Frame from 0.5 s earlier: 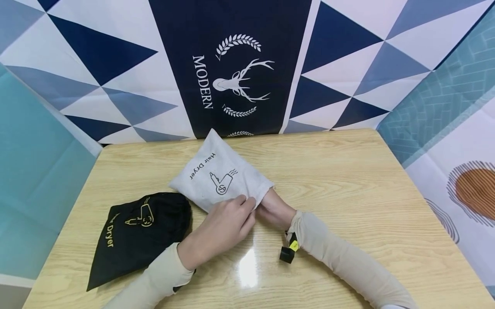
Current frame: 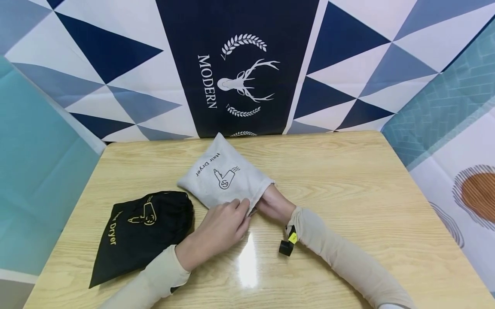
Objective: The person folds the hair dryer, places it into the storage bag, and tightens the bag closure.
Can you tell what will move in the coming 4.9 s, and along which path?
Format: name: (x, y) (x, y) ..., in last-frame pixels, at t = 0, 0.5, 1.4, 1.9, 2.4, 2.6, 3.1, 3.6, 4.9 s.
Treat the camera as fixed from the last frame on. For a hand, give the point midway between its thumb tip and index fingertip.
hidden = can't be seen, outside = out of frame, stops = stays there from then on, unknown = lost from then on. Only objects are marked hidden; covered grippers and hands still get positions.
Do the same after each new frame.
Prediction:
left hand: (254, 216) (250, 226) (247, 231) (237, 228) (226, 230) (225, 224) (219, 230) (219, 210) (202, 238)

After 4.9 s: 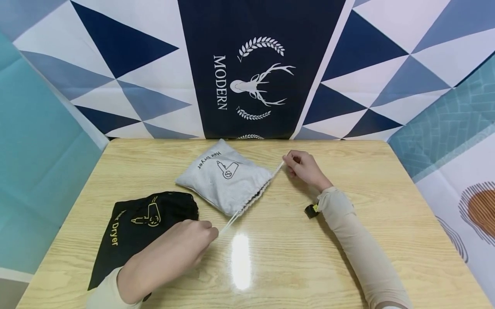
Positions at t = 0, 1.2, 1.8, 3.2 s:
left hand: (211, 244) (182, 246) (203, 223) (198, 209)
right hand: (295, 163) (308, 158) (301, 163) (247, 184)

